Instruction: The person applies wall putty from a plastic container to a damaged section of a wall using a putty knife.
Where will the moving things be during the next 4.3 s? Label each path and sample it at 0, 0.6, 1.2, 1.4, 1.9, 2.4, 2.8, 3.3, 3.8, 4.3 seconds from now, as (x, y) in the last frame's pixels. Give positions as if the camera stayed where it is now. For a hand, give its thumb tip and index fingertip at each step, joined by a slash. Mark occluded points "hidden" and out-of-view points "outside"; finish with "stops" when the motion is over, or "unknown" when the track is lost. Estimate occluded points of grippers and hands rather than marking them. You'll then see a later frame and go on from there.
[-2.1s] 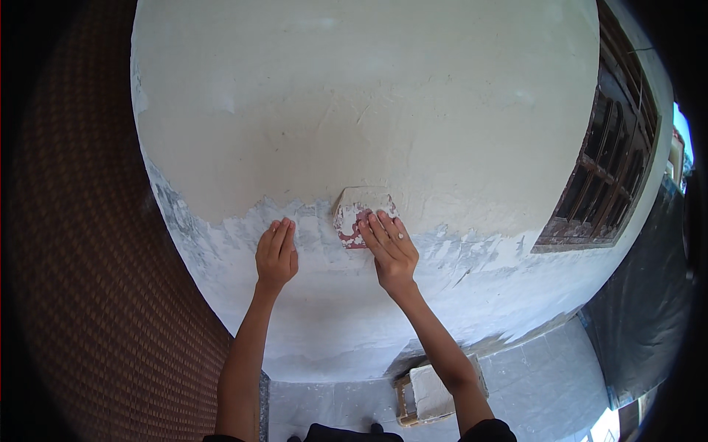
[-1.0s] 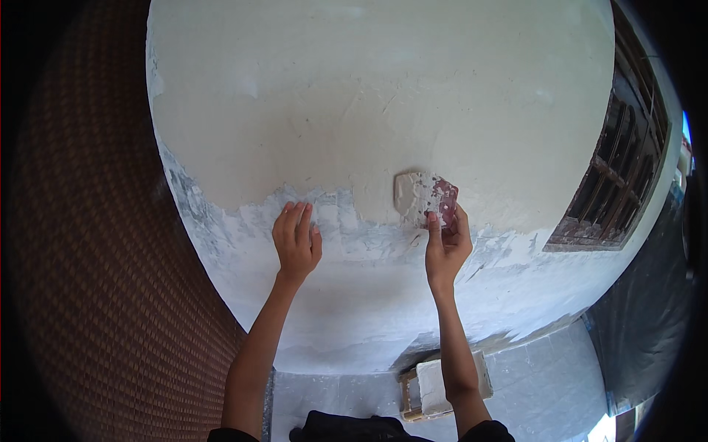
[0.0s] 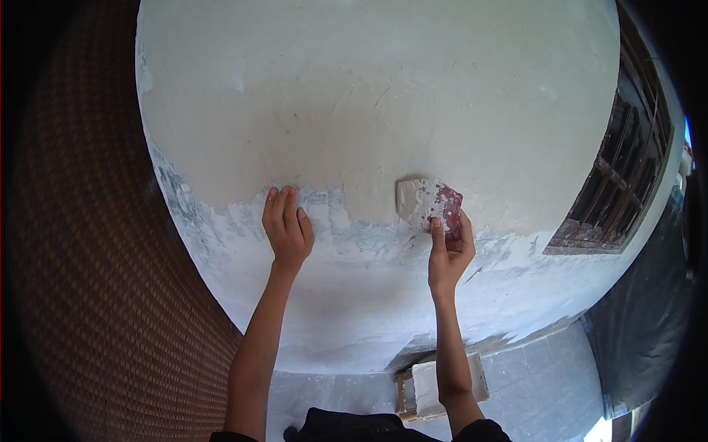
red putty knife smeared with putty: (428, 206) (386, 203) (415, 197) (403, 198) (374, 190) (390, 189) (403, 193) (413, 193) (419, 213) (419, 204)
right hand: (435, 219)/(444, 205) (399, 218)/(411, 201) (420, 212)/(433, 200) (410, 213)/(426, 197) (382, 207)/(398, 190) (400, 204)/(416, 190) (410, 209)/(428, 194) (417, 208)/(432, 194) (423, 226)/(438, 214) (425, 217)/(440, 203)

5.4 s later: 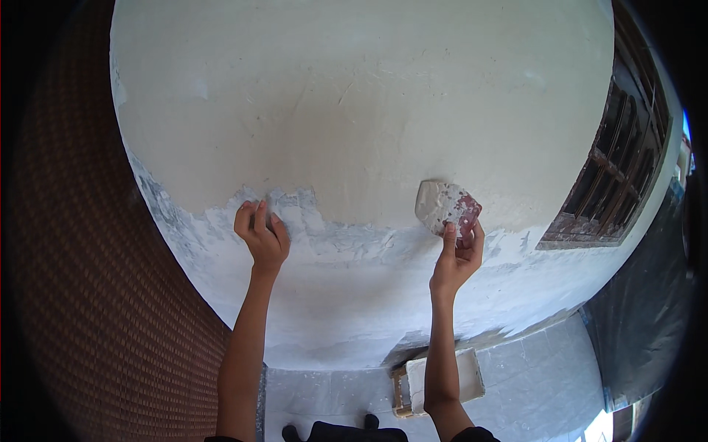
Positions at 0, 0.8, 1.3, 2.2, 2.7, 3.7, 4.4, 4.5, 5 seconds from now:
red putty knife smeared with putty: (447, 209) (387, 217) (411, 207) (466, 195) (411, 182) (499, 225) (439, 225) (424, 222) (513, 225)
right hand: (451, 224)/(463, 213) (399, 231)/(409, 216) (420, 222)/(432, 206) (470, 208)/(481, 198) (423, 196)/(434, 183) (498, 239)/(508, 232) (452, 240)/(465, 226) (437, 237)/(449, 224) (515, 240)/(524, 237)

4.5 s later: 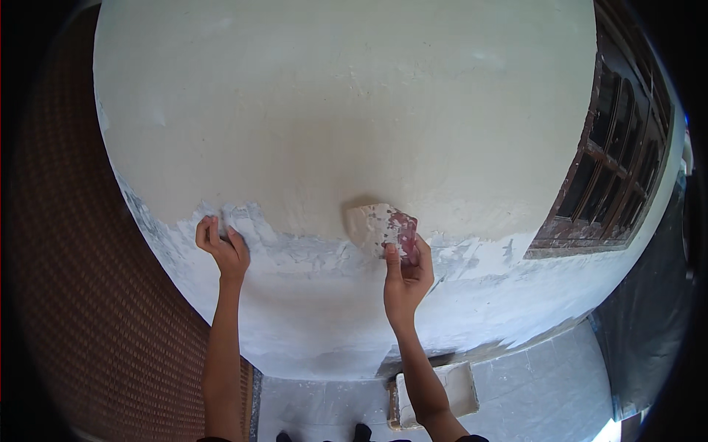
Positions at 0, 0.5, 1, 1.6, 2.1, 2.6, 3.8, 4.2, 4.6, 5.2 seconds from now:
red putty knife smeared with putty: (383, 232) (494, 232) (462, 405) outside (468, 421) (453, 400) (442, 410) (438, 412) (438, 408) (435, 380)
left hand: (227, 229)/(211, 216) (229, 226)/(215, 215) (283, 379)/(272, 362) outside outside/(401, 437) (414, 428)/(391, 413) (417, 431)/(390, 415) (420, 430)/(391, 416) (420, 431)/(391, 416) (378, 418)/(357, 403)
right hand: (397, 248)/(412, 233) (495, 249)/(507, 245) (464, 414)/(471, 405) outside (474, 424)/(476, 420) (457, 401)/(460, 395) (451, 408)/(447, 404) (445, 409)/(440, 405) (443, 404)/(438, 398) (451, 382)/(441, 371)

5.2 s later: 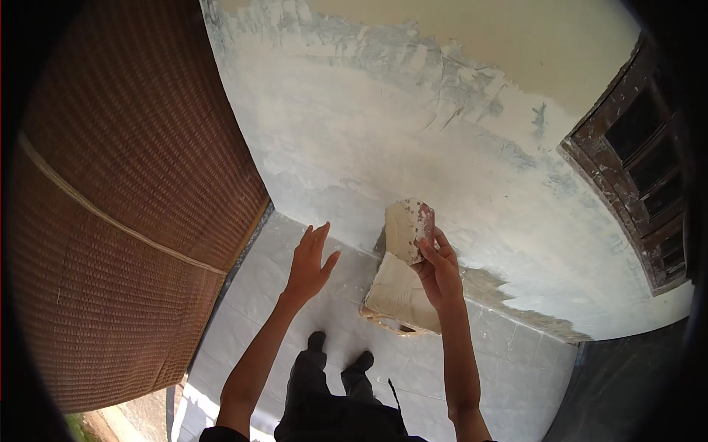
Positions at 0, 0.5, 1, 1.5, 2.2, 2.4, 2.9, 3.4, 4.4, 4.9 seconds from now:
red putty knife smeared with putty: (409, 230) (335, 107) (309, 24) (293, 11) (306, 31) (299, 47) (314, 26) (292, 27) (306, 33) (309, 26)
left hand: (336, 254)/(325, 225) (250, 139)/(243, 114) (253, 70)/(251, 47) (273, 43)/(274, 24) (274, 43)/(279, 28) stops
right hand: (425, 240)/(422, 225) (346, 118)/(349, 107) (312, 38)/(320, 25) (299, 28)/(289, 13) (305, 48)/(298, 35) (301, 60)/(296, 48) (313, 42)/(306, 30) (294, 42)/(287, 31) (306, 48)/(300, 37) (308, 44)/(304, 32)

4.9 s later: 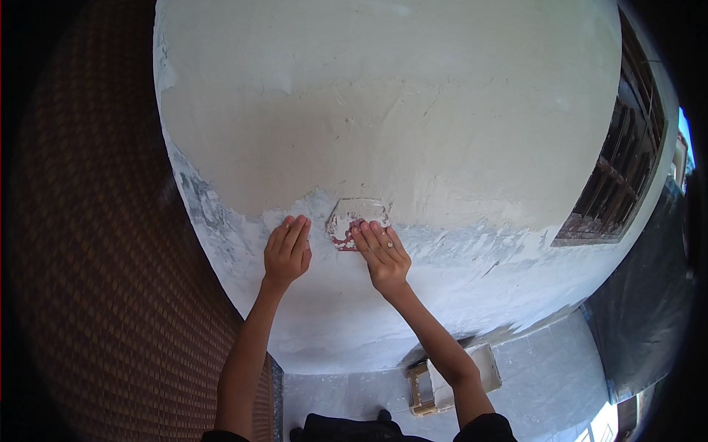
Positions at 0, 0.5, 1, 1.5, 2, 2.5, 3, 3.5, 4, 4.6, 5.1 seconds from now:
red putty knife smeared with putty: (357, 223) (353, 214) (375, 222) (371, 216) (356, 207) (367, 207) (367, 207) (374, 252) (404, 203) (426, 214) (422, 204)
right hand: (366, 246)/(356, 233) (364, 238)/(354, 224) (383, 245)/(374, 230) (378, 241)/(370, 226) (367, 235)/(357, 220) (374, 233)/(365, 219) (376, 233)/(366, 219) (395, 268)/(387, 253) (416, 215)/(423, 200) (427, 224)/(434, 212) (428, 216)/(435, 202)

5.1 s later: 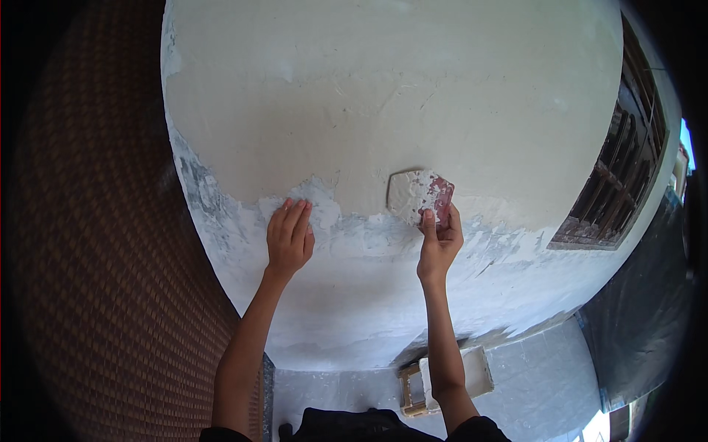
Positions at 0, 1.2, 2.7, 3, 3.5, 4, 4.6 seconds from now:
red putty knife smeared with putty: (420, 198) (396, 198) (413, 206) (416, 210) (376, 191) (389, 185) (446, 271)
right hand: (426, 210)/(434, 197) (406, 210)/(414, 196) (420, 219)/(430, 206) (424, 222)/(431, 210) (388, 205)/(398, 192) (402, 200)/(412, 187) (451, 288)/(463, 276)

